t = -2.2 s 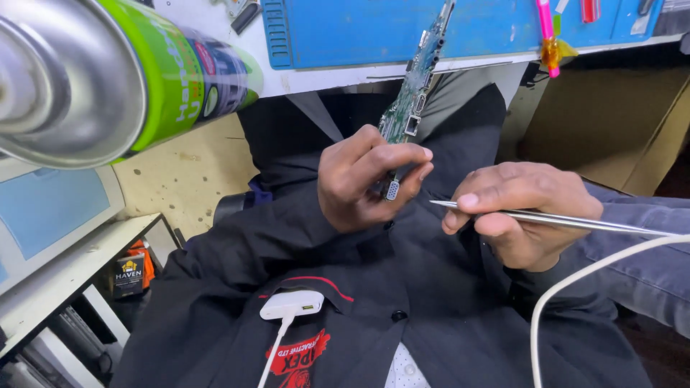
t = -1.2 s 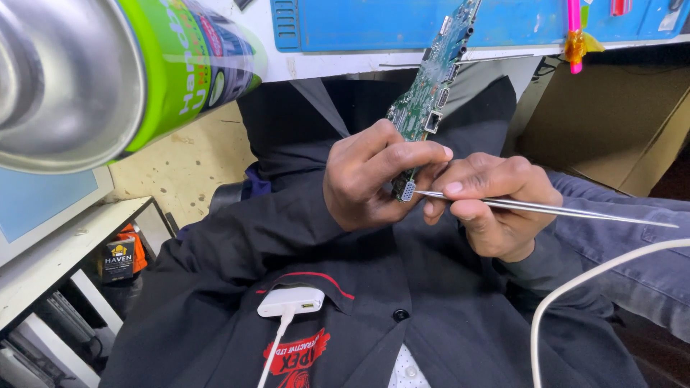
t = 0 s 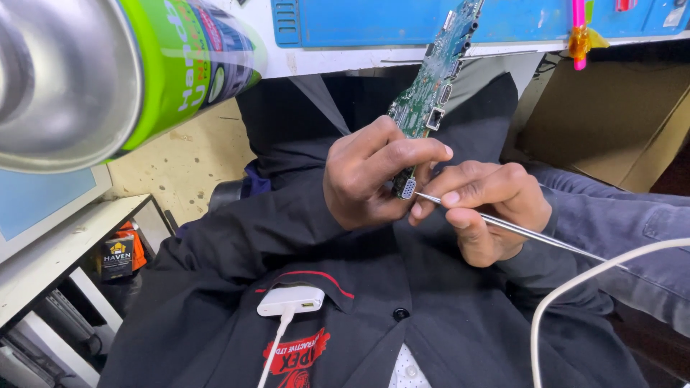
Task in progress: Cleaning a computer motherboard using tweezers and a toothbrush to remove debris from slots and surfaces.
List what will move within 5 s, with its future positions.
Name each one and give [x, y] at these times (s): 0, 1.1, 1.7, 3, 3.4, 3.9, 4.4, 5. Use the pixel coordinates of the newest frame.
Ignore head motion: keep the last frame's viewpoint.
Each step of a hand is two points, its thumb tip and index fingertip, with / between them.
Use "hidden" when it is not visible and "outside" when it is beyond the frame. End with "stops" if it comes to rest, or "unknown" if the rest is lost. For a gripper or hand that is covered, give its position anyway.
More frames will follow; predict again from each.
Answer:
left hand: [448, 186]/[443, 154] [446, 177]/[444, 154] [444, 173]/[445, 154] [442, 168]/[444, 155] [450, 183]/[442, 157] [454, 201]/[445, 156] [448, 207]/[446, 157] [448, 178]/[448, 156]
right hand: [459, 211]/[457, 200] [453, 204]/[448, 196] [456, 203]/[453, 194] [455, 199]/[449, 193] [447, 202]/[449, 193] [452, 214]/[450, 205] [452, 212]/[452, 206] [490, 223]/[473, 199]

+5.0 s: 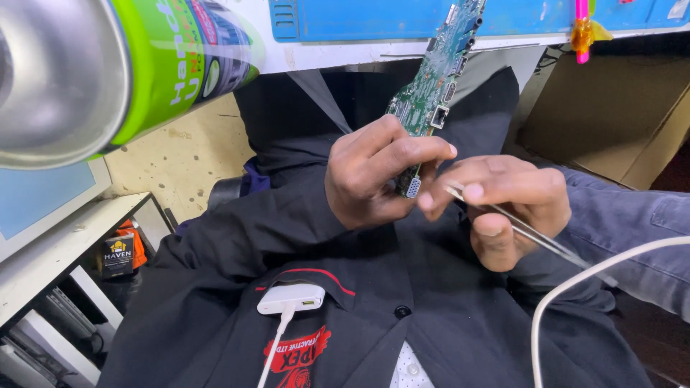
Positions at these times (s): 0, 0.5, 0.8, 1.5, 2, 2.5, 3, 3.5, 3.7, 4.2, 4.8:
green laptop motherboard: [429, 91] [432, 93] [457, 91] [505, 153] [500, 135] [519, 153] [484, 137] [488, 125] [528, 111] [547, 76] [511, 95]
metal tweezers: [530, 233] [513, 273] [555, 181] [558, 184] [608, 163] outside [610, 145] [629, 149] [666, 136] [652, 154] [648, 161]
left hand: [448, 173]/[448, 151] [442, 150]/[450, 146] [456, 197]/[437, 142] [407, 136]/[398, 87] [435, 174]/[440, 112] [457, 190]/[474, 135] [441, 165]/[425, 113] [448, 166]/[439, 95] [437, 221]/[447, 91] [425, 223]/[402, 39] [466, 150]/outside
right hand: [492, 219]/[475, 195] [478, 261]/[438, 238] [530, 137]/[538, 108] [526, 169]/[530, 147] [573, 144]/[606, 113] [641, 112]/[631, 121] [593, 111]/[591, 134] [625, 92]/[621, 97] [664, 83]/[660, 77] [648, 87]/[630, 91] [663, 103]/[644, 75]

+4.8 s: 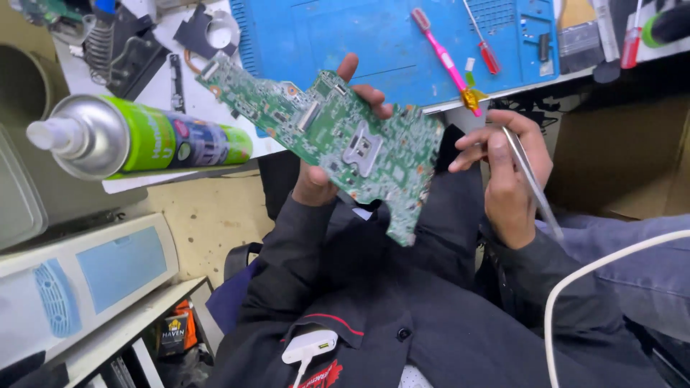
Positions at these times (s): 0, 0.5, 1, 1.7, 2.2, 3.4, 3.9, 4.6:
green laptop motherboard: [358, 142] [315, 136] [310, 137] [353, 181] [362, 196] [359, 208] [356, 189] [359, 206]
metal tweezers: [530, 178] [456, 40] [431, 33] stops
pink toothbrush: [445, 59] [445, 59] [427, 56] [385, 121] [387, 150] [413, 150] [471, 112] [411, 145]
left hand: [320, 173]/[351, 60] [256, 114]/[352, 74] [254, 105]/[348, 83] [307, 144]/[390, 131] [324, 167]/[401, 157] [311, 167]/[398, 152] [312, 143]/[411, 142] [316, 160]/[413, 165]
right hand: [497, 133]/[491, 118] [464, 65]/[494, 65] [445, 76]/[464, 72] [417, 120]/[405, 104] [420, 146]/[400, 136] [432, 146]/[418, 148] [478, 131]/[487, 105] [430, 155]/[422, 145]

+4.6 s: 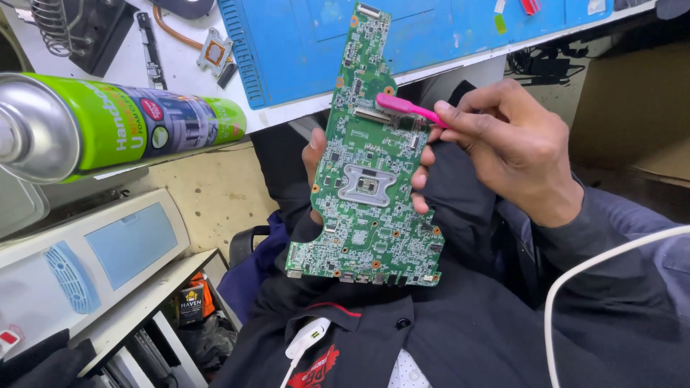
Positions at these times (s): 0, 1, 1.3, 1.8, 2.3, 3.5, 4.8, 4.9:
green laptop motherboard: [368, 183] [352, 175] [349, 185] [357, 189] [368, 192] [354, 202] [368, 180] [371, 190]
pink toothbrush: [433, 115] [503, 55] [415, 62] [423, 24] [385, 49] [427, 50] [416, 117] [431, 94]
left hand: [317, 132]/[429, 132] [301, 131]/[419, 121] [298, 146]/[413, 128] [311, 153]/[418, 131] [339, 166]/[418, 133] [319, 180]/[415, 152] [321, 137]/[427, 137] [329, 141]/[431, 140]
right hand: [450, 121]/[441, 110] [520, 67]/[514, 42] [451, 69]/[427, 58] [433, 41]/[437, 10] [374, 22]/[383, 18] [461, 53]/[433, 40] [459, 124]/[414, 109] [467, 105]/[430, 89]

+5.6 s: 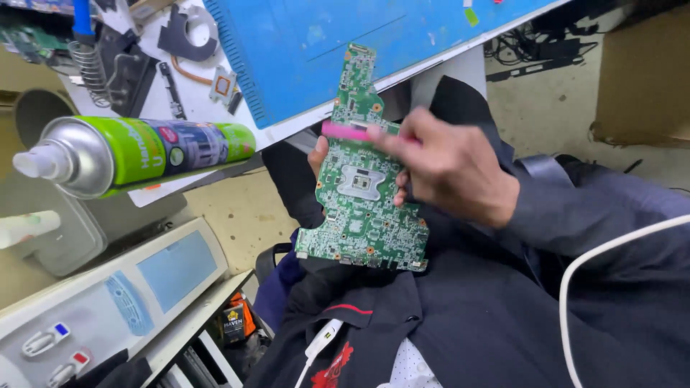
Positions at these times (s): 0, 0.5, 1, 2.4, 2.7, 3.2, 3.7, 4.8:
green laptop motherboard: [361, 183] [338, 189] [339, 190] [334, 190] [340, 189] [342, 185] [337, 178] [334, 162]
pink toothbrush: [373, 137] [424, 78] [412, 99] [393, 140] [396, 133] [371, 145] [364, 144] [358, 193]
left hand: [308, 156]/[404, 149] [301, 154]/[398, 146] [295, 150]/[390, 132] [276, 174]/[331, 119] [284, 179]/[359, 135] [308, 192]/[356, 144] [312, 184]/[324, 111] [284, 147]/[336, 108]
right hand: [395, 143]/[369, 123] [443, 95]/[440, 74] [429, 107]/[425, 98] [414, 146]/[412, 146] [413, 138]/[413, 136] [377, 164]/[383, 166] [371, 165]/[378, 170] [366, 201]/[366, 205]

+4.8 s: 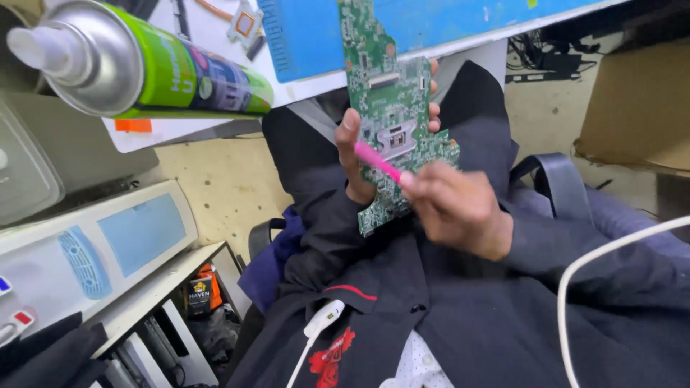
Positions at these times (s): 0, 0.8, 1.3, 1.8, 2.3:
green laptop motherboard: [396, 136] [378, 132] [382, 129] [387, 125] [390, 112]
pink toothbrush: [399, 176] [473, 147] [446, 140] [461, 146] [446, 171]
left hand: [340, 111]/[415, 75] [314, 111]/[397, 75] [316, 122]/[384, 68] [316, 121]/[393, 64] [319, 102]/[382, 42]
right hand: [406, 186]/[405, 189] [500, 152]/[492, 146] [462, 143]/[463, 142] [472, 152]/[477, 160] [457, 181]/[452, 173]

